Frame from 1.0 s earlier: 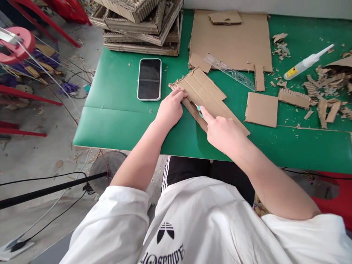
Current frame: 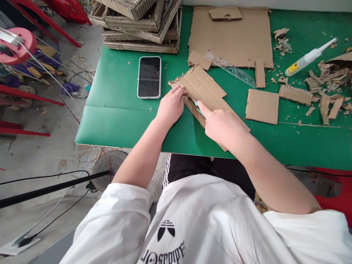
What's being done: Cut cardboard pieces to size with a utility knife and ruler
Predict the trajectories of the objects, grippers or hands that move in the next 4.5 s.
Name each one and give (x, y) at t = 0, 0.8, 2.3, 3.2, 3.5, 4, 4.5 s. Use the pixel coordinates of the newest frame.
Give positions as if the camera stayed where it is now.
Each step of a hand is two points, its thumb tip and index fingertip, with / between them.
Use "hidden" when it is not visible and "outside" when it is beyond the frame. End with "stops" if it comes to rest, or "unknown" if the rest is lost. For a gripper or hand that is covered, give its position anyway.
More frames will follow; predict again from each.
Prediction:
green and black utility knife: (200, 109) (206, 115) (200, 108) (203, 112) (207, 117) (222, 129) (203, 110)
right hand: (211, 122)/(200, 102) (216, 127)/(205, 108) (211, 123)/(199, 103) (217, 129)/(203, 107) (220, 130)/(207, 110) (230, 138)/(218, 118) (214, 124)/(203, 105)

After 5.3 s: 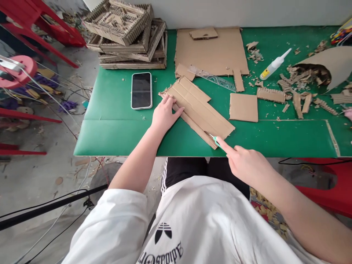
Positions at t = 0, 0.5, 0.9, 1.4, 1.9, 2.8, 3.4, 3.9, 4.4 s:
notched creased cardboard piece: (197, 110) (197, 111) (197, 112) (199, 108) (191, 95) (207, 98) (231, 107) (202, 114) (199, 113)
green and black utility knife: (220, 144) (239, 162) (230, 108) (229, 93) (232, 93) (232, 89) (270, 88) (224, 98) (206, 123)
left hand: (183, 109)/(177, 102) (182, 109)/(178, 102) (180, 117)/(176, 108) (192, 119)/(181, 112) (204, 125)/(198, 119) (208, 114)/(198, 120) (178, 94)/(180, 90) (181, 100)/(180, 93) (184, 106)/(182, 95)
right hand: (234, 156)/(218, 138) (256, 174)/(239, 155) (230, 120)/(231, 115) (215, 111)/(222, 104) (216, 111)/(224, 105) (222, 105)/(226, 97) (249, 106)/(253, 101) (218, 111)/(220, 107) (212, 127)/(202, 116)

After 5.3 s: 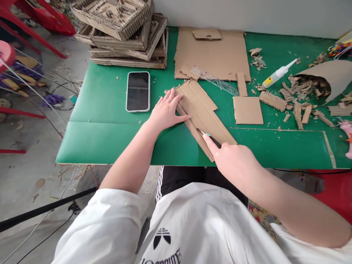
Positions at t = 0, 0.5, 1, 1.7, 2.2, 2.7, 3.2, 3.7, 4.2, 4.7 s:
notched creased cardboard piece: (202, 119) (201, 119) (201, 118) (200, 117) (199, 116) (199, 117) (201, 117) (203, 118) (223, 112) (268, 33)
green and black utility knife: (211, 140) (235, 173) (235, 171) (216, 132) (215, 128) (224, 141) (240, 164) (240, 168) (260, 167) (299, 76)
left hand: (189, 117)/(182, 96) (189, 117)/(182, 96) (205, 149)/(207, 142) (204, 143)/(205, 136) (205, 142)/(206, 135) (204, 142)/(206, 134) (212, 152)/(206, 133) (217, 159)/(217, 142) (233, 150)/(235, 149) (263, 40)/(267, 0)
right hand: (228, 156)/(206, 136) (258, 191)/(227, 168) (260, 191)/(232, 169) (223, 139)/(212, 123) (221, 138)/(209, 121) (235, 154)/(217, 135) (256, 178)/(232, 160) (249, 179)/(236, 163) (263, 180)/(262, 157) (303, 116)/(310, 51)

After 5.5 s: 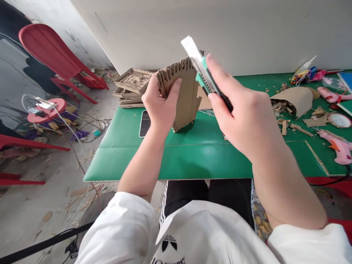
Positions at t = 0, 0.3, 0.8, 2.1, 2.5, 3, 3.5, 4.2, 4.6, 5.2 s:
notched creased cardboard piece: (184, 94) (185, 94) (192, 108) (204, 119) (204, 122) (205, 122) (206, 130) (204, 129) (194, 132) (199, 135)
green and black utility knife: (208, 79) (206, 88) hidden (236, 140) (236, 139) (233, 140) (234, 141) (232, 141) (251, 145) (258, 153)
left hand: (179, 80)/(171, 79) (181, 82)/(174, 80) (203, 127)/(208, 121) (203, 142)/(199, 137) (203, 142)/(199, 139) (204, 142)/(201, 139) (200, 141)/(196, 141) (200, 141)/(198, 138) (202, 141)/(196, 142) (197, 151)/(198, 143)
right hand: (215, 98)/(209, 61) (216, 103)/(205, 73) unknown

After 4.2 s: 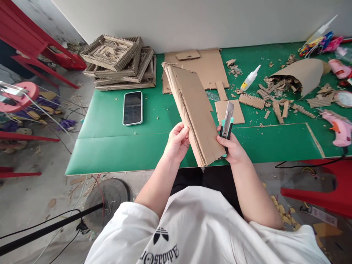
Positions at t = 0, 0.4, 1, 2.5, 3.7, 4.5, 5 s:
notched creased cardboard piece: (195, 114) (184, 117) (191, 120) stops
green and black utility knife: (227, 126) (248, 130) (256, 140) (219, 134) (235, 133) (232, 133) (227, 138)
left hand: (190, 127)/(188, 124) (193, 127)/(187, 128) (188, 139)/(190, 129) (184, 133)/(185, 133) (190, 139)/(189, 134) (192, 135)/(191, 138) (192, 136)/(191, 137)
right hand: (216, 136)/(218, 131) (241, 131)/(250, 111) (252, 147)/(242, 134) (210, 137)/(200, 133) (222, 140)/(213, 132) (216, 138)/(209, 132) (214, 143)/(206, 136)

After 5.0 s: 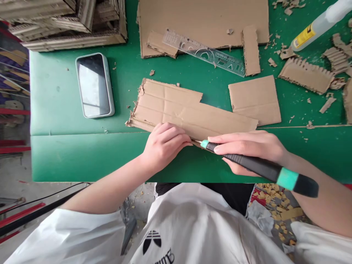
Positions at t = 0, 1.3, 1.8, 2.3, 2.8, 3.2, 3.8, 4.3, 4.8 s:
green and black utility knife: (254, 165) (286, 179) (293, 183) (304, 188) (307, 190) (317, 193) (331, 196) (308, 172) (271, 169)
right hand: (227, 163)/(214, 154) (252, 173)/(238, 160) (257, 178)/(242, 164) (275, 180)/(258, 170) (279, 184)/(265, 174) (290, 189)/(275, 177) (308, 189)/(298, 181) (257, 162)/(251, 157) (239, 166)/(227, 156)

